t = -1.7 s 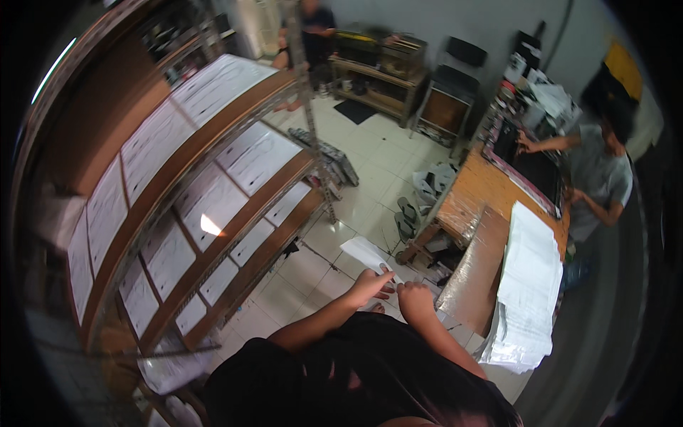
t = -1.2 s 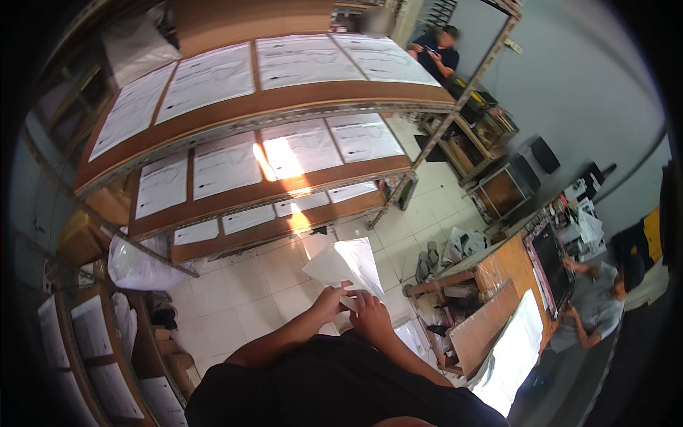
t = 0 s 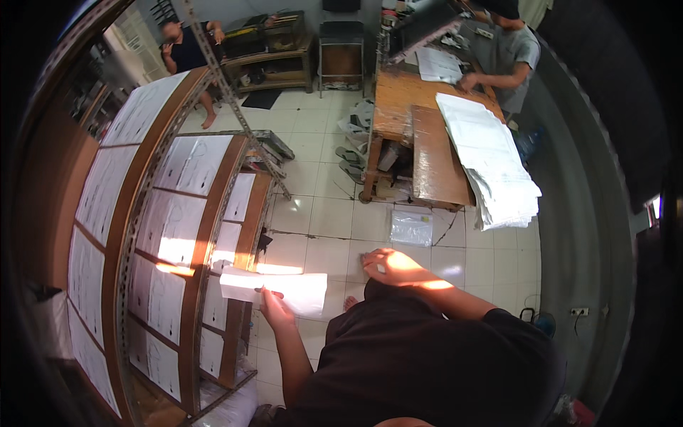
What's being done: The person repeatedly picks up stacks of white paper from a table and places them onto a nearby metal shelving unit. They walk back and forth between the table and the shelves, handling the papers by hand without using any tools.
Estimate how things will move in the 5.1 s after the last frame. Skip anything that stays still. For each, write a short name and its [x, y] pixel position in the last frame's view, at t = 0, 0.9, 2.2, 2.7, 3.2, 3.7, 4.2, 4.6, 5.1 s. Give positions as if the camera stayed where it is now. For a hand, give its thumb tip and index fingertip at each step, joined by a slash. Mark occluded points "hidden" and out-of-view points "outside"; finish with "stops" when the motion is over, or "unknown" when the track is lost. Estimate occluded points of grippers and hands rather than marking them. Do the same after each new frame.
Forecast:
white printed mask bag: [274, 290] [275, 229] [130, 194] [121, 201] [117, 197] [107, 184] stops
white printed mask bag: [439, 65] [445, 98] [358, 86] [287, 108] [269, 107] [272, 105] [296, 85] [357, 91] [340, 176]
left hand: [264, 285]/[269, 288] [264, 233]/[259, 237] [84, 196]/[77, 193] [90, 191]/[86, 190] [89, 187]/[85, 184] [84, 163]/[74, 156] [182, 156]/[197, 136] [333, 189]/[339, 198] [354, 198]/[365, 202]
right hand: [370, 272]/[367, 265] [457, 161]/[460, 146] [358, 129]/[356, 140] [322, 119]/[320, 128] [315, 115]/[312, 125] [314, 118]/[314, 126] [345, 124]/[347, 126] [365, 160]/[364, 161] [364, 216]/[359, 209]

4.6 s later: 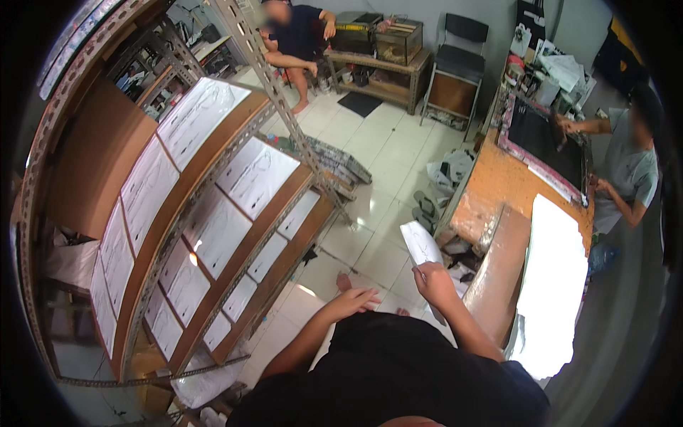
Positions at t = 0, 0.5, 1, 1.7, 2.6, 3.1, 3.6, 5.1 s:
white printed mask bag: [424, 251] [378, 293] [311, 354] [293, 378] [319, 322] [324, 318] [316, 322] [259, 339]
white printed mask bag: [550, 165] [550, 165] [550, 165] [550, 165] [550, 165] [550, 165] [550, 165] [530, 217]
left hand: [370, 290]/[376, 294] [385, 312]/[397, 312] [318, 374]/[321, 372] [287, 383]/[286, 380] [318, 326]/[317, 327] [320, 326]/[314, 327] [315, 321]/[314, 322] [221, 367]/[218, 359]
right hand: [418, 272]/[417, 272] [383, 337]/[382, 328] [335, 406]/[329, 401] outside/[369, 419] [413, 359]/[411, 361] [399, 350]/[391, 346] [381, 355]/[388, 355] [517, 272]/[527, 262]

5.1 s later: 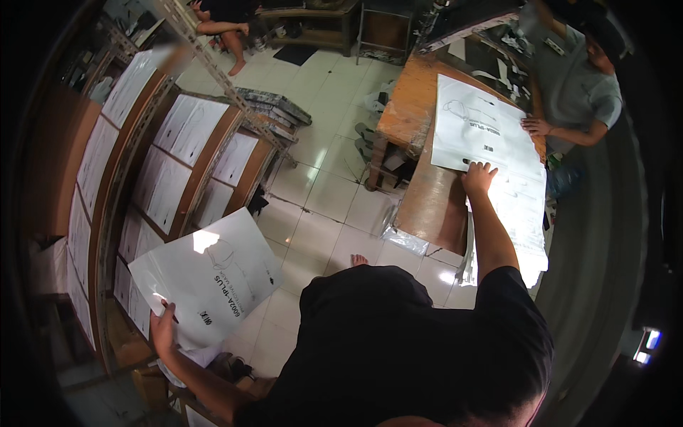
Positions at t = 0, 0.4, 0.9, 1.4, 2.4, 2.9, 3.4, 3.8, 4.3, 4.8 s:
white printed mask bag: [208, 278] [160, 298] [112, 276] [116, 239] [81, 237] stops
white printed mask bag: [475, 128] [448, 142] [349, 172] [253, 184] [226, 182] [186, 191] [162, 185] [236, 186] [266, 209] [223, 320]
left hand: [171, 308]/[169, 301] [138, 322]/[135, 321] [71, 268]/[68, 265] [76, 224]/[73, 220] [67, 207]/[65, 198] [175, 236]/[181, 232] [232, 202]/[245, 209] [278, 195]/[274, 194] [271, 227]/[267, 229] [243, 319]/[240, 315]
right hand: [464, 177]/[474, 166] [434, 165]/[438, 161] [348, 149]/[345, 148] [282, 152]/[285, 154] [269, 158]/[273, 162] [242, 186]/[249, 187] [225, 223]/[230, 210] [299, 221]/[304, 214] [418, 301]/[418, 303] [400, 289]/[405, 289]

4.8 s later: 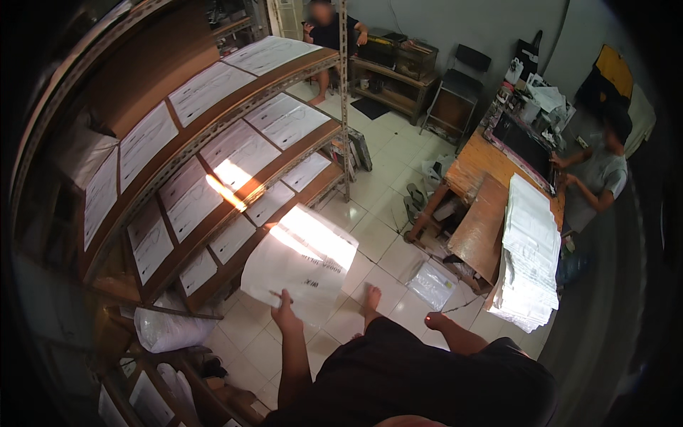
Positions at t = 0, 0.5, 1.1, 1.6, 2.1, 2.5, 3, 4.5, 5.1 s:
white printed mask bag: [301, 262] [278, 323] [306, 307] [347, 285] [376, 267] [377, 269] [368, 278] [230, 334] [112, 280]
white printed mask bag: [529, 158] [529, 158] [529, 158] [529, 158] [529, 158] [529, 158] [529, 158] [393, 218] hidden
left hand: [287, 291]/[283, 289] [275, 327]/[272, 326] [307, 308]/[302, 311] [354, 278]/[354, 286] [373, 272]/[374, 282] [375, 270]/[371, 270] [372, 283]/[364, 279] [217, 356]/[216, 357] [85, 271]/[83, 267]
right hand: [426, 321]/[428, 323] [382, 345]/[386, 341] [410, 322]/[411, 321] [499, 259]/[493, 261] [537, 240]/[529, 241] [540, 220]/[533, 220] [513, 227]/[518, 218] [356, 211]/[359, 215] [349, 224]/[348, 230]

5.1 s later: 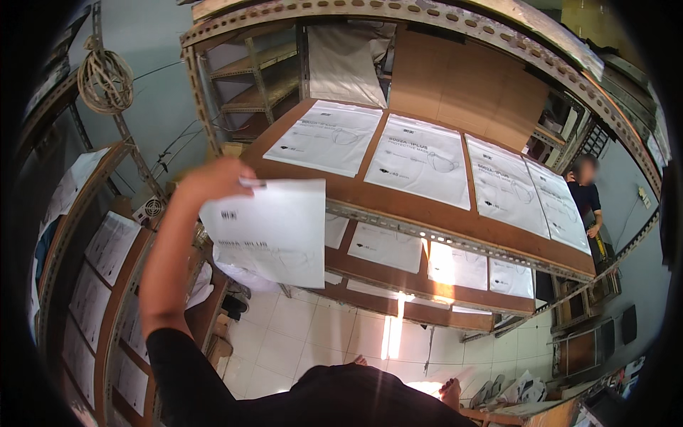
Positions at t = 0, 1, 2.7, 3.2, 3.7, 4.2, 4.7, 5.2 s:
white printed mask bag: [267, 230] [334, 135] hidden hidden hidden hidden hidden hidden
white printed mask bag: hidden [441, 338] [473, 420] [519, 402] [554, 398] [556, 423] outside [568, 426]
left hand: [250, 197]/[251, 186] [341, 115]/[344, 110] unknown
right hand: [455, 377]/[450, 379] [467, 357]/[461, 356] outside outside [523, 416]/[518, 415] [512, 421]/[512, 421] outside outside

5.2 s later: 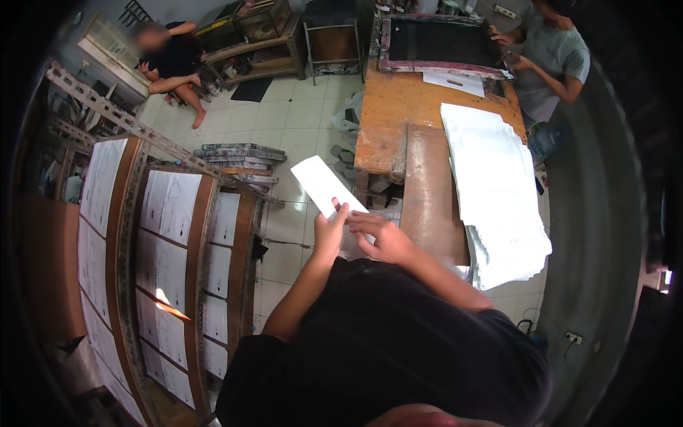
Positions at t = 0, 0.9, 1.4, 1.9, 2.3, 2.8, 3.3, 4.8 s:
white printed mask bag: [329, 192] [272, 213] [243, 216] [252, 227] [270, 224] [277, 225] [213, 219] [186, 225]
white printed mask bag: [454, 83] [454, 83] [454, 83] [454, 83] [444, 117] [361, 166] [229, 163] [225, 139]
left hand: [345, 206]/[344, 205] [261, 217]/[259, 223] [246, 225]/[242, 225] [254, 227]/[251, 226] [255, 230]/[252, 230] [247, 237]/[245, 239] [178, 213]/[175, 214] [152, 202]/[143, 204]
right hand: [361, 236]/[354, 227] [443, 172]/[442, 168] [455, 164]/[456, 161] [468, 150]/[476, 137] [473, 162]/[480, 141] [422, 185]/[425, 185] [364, 177]/[367, 186] [324, 177]/[327, 184]

